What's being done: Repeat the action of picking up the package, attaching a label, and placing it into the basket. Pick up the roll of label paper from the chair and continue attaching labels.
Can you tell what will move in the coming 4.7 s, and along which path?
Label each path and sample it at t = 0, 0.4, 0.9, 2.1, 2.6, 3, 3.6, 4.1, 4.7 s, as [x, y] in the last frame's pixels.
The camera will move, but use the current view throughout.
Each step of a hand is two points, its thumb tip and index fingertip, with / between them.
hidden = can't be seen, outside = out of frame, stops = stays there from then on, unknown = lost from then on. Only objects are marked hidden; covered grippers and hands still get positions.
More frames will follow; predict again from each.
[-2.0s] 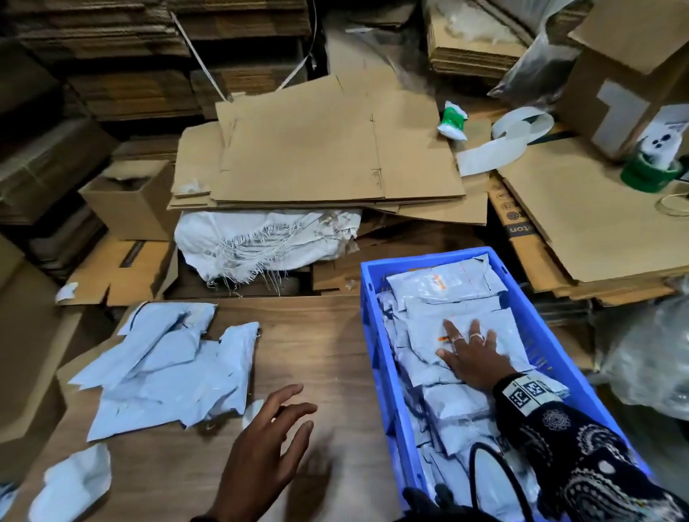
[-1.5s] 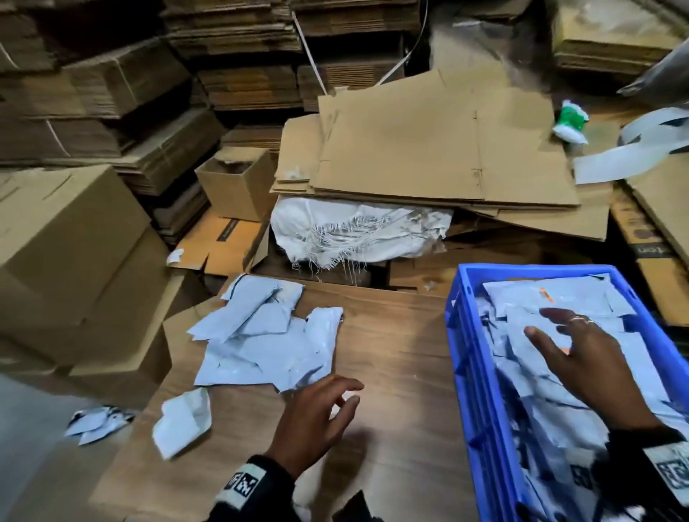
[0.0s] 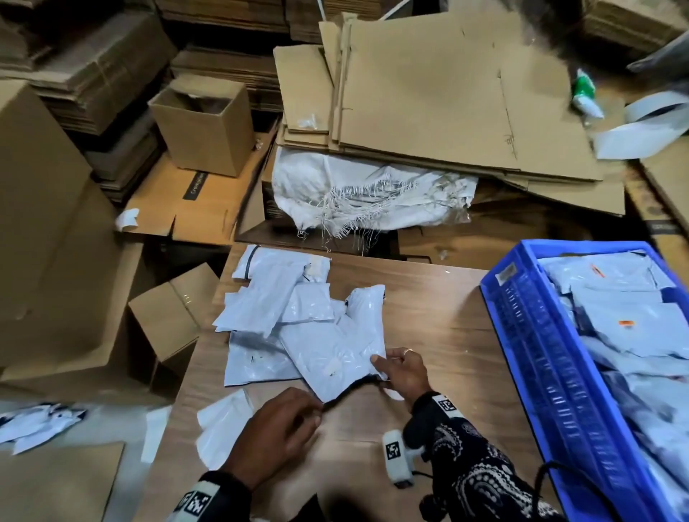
white plastic mailer package: [365, 325] [372, 344] [370, 345] [435, 474] [424, 464] [435, 458] stops
left hand: [318, 421]/[324, 415] [340, 421]/[344, 411] [341, 432]/[344, 420] [396, 473]/[402, 430] [409, 485]/[398, 438] outside outside outside outside
right hand: [370, 358]/[381, 360] [386, 385]/[390, 378] [371, 360]/[389, 377] [468, 462]/[459, 455] [461, 457]/[452, 440] [400, 514]/outside outside outside outside

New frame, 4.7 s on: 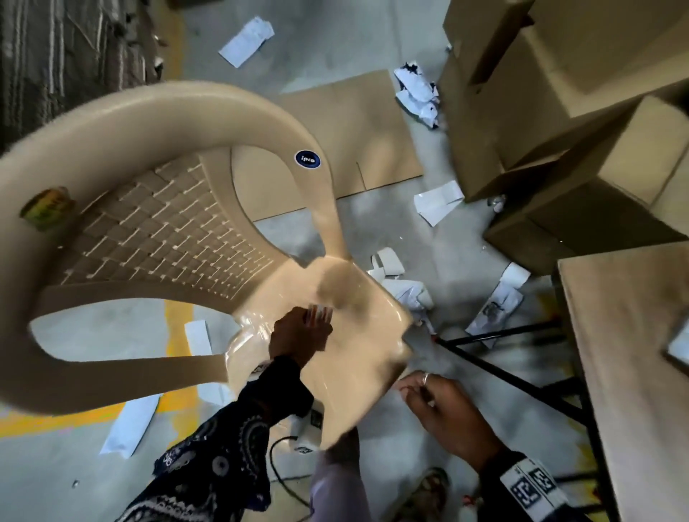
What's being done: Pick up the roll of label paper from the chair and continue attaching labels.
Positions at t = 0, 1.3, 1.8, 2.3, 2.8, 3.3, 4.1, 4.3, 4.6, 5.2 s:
orange and white label roll strip: [319, 319] outside outside outside outside outside outside outside outside outside
left hand: [332, 320]/[317, 323] outside unknown
right hand: [407, 389]/[398, 391] outside outside outside outside outside outside outside outside outside

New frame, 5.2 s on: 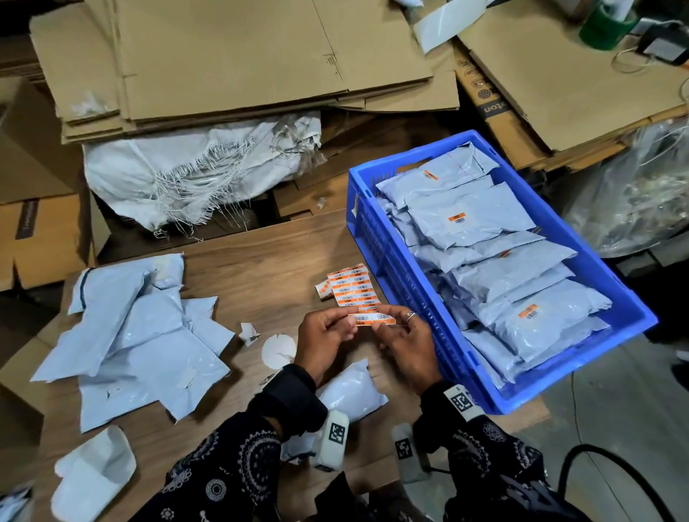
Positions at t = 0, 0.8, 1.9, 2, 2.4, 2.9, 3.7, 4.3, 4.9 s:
white plastic mailer package: [340, 404] [340, 404] [340, 404] [340, 404] [340, 404] [340, 404] [340, 404] [321, 416] [334, 406]
orange and white label roll strip: [356, 296] [354, 293] [354, 294] [353, 292] [351, 286] [352, 286] [350, 290] [350, 283] [350, 283]
small orange barcode sticker: hidden hidden hidden hidden [355, 314] [354, 314] [371, 329] [337, 404] [337, 407]
left hand: [352, 320]/[357, 310] [348, 305]/[358, 307] [347, 314]/[355, 310] [347, 316]/[356, 309] [350, 313]/[355, 301] [350, 311]/[355, 303] [332, 316]/[346, 305] [305, 408]/[309, 388] [307, 431]/[312, 400]
right hand: [377, 325]/[379, 311] [370, 318]/[365, 312] [362, 329]/[359, 322] [363, 327]/[361, 319] [360, 315]/[359, 306] [355, 317]/[359, 312] [373, 329]/[380, 326] [339, 403]/[334, 378] [340, 395]/[346, 378]

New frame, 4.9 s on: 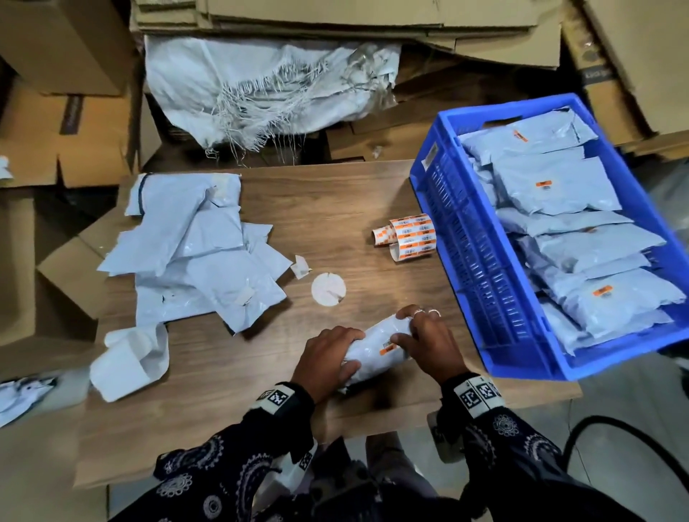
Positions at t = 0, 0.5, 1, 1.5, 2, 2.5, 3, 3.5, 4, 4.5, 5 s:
white plastic mailer package: [375, 350] [376, 351] [391, 277] [537, 148] [534, 134] [523, 142] stops
flat white plastic mailer package: [239, 288] [239, 288] [239, 288] [239, 288] [239, 288] [239, 288] [239, 288] [224, 290] [285, 324] [351, 348] [367, 325]
small orange barcode sticker: [388, 349] [390, 348] [395, 270] [569, 134] [556, 120] [546, 129] stops
left hand: [358, 364]/[361, 338] [364, 370]/[365, 331] [380, 322]/[381, 270] [503, 197]/[497, 129] [447, 275]/[445, 261] [390, 285]/[400, 272] [264, 303]/[266, 294] [214, 330]/[212, 311] [233, 302]/[213, 274] [292, 354]/[296, 317] [306, 354]/[296, 330]
right hand: [391, 338]/[399, 324] [402, 339]/[400, 319] [421, 298]/[434, 282] [556, 145]/[530, 154] [535, 123]/[529, 146] [546, 127]/[536, 158] [407, 180]/[403, 203] [251, 302]/[256, 295] [334, 331]/[333, 328] [403, 337]/[410, 323] [412, 274]/[415, 271]

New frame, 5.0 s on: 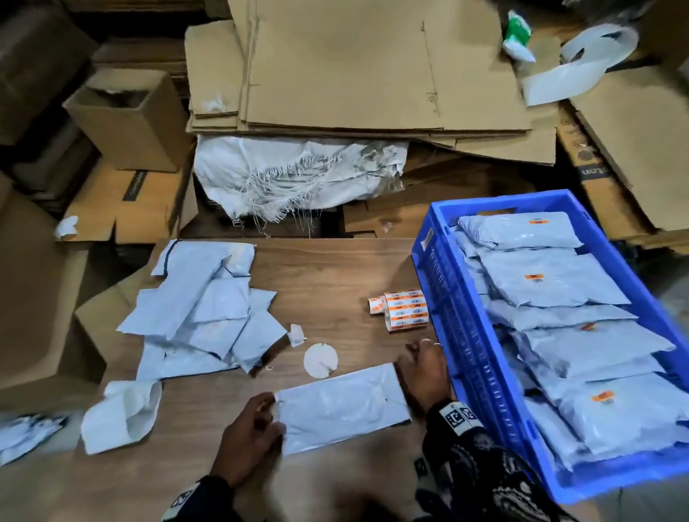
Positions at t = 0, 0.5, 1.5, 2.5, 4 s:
flat white plastic mailer package: [342, 407] [368, 420] stops
orange and white label roll strip: [404, 309] [395, 312] [394, 344] [411, 337] [410, 338]
left hand: [285, 429]/[278, 401] [298, 409]/[293, 388] [384, 352]/[381, 362] [405, 363]/[402, 352] [403, 365]/[410, 356]
right hand: [402, 353]/[406, 350] [405, 329]/[403, 300] [409, 352]/[411, 343] [416, 369]/[416, 370] [415, 375]/[413, 368]

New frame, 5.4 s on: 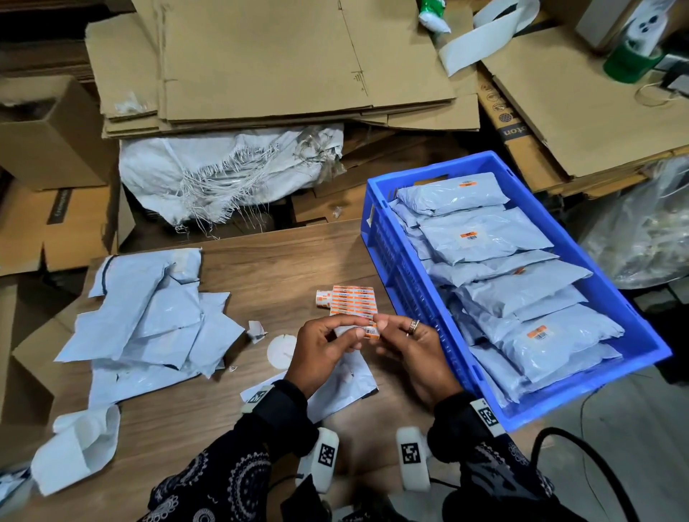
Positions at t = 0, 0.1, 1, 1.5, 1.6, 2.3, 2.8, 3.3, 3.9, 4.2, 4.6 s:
flat white plastic mailer package: [328, 389] [328, 389] [328, 389] [328, 389] [328, 389] [328, 389] [328, 389] [328, 389] [328, 389] [328, 389] [302, 387]
orange and white label roll strip: [353, 309] [355, 313] [343, 317] [344, 321] [343, 321] [340, 321] [338, 315] [341, 307] [342, 305] [354, 293] [347, 300]
small orange barcode sticker: hidden hidden hidden hidden hidden hidden hidden hidden [331, 335] [311, 343] hidden
left hand: [360, 330]/[365, 322] [362, 332]/[367, 326] [339, 352]/[345, 356] [349, 355]/[347, 356] [348, 353]/[347, 355] [337, 354]/[342, 354] [333, 343]/[330, 335] [335, 337]/[337, 336] [323, 343]/[329, 341] [302, 353]/[307, 354] [324, 376]/[324, 368]
right hand: [380, 325]/[374, 319] [380, 324]/[375, 318] [352, 346]/[355, 338] [357, 350]/[359, 338] [354, 351]/[358, 339] [350, 349]/[354, 335] [350, 339]/[346, 333] [346, 338]/[345, 330] [354, 328]/[350, 319] [380, 316]/[375, 310] [349, 351]/[342, 364]

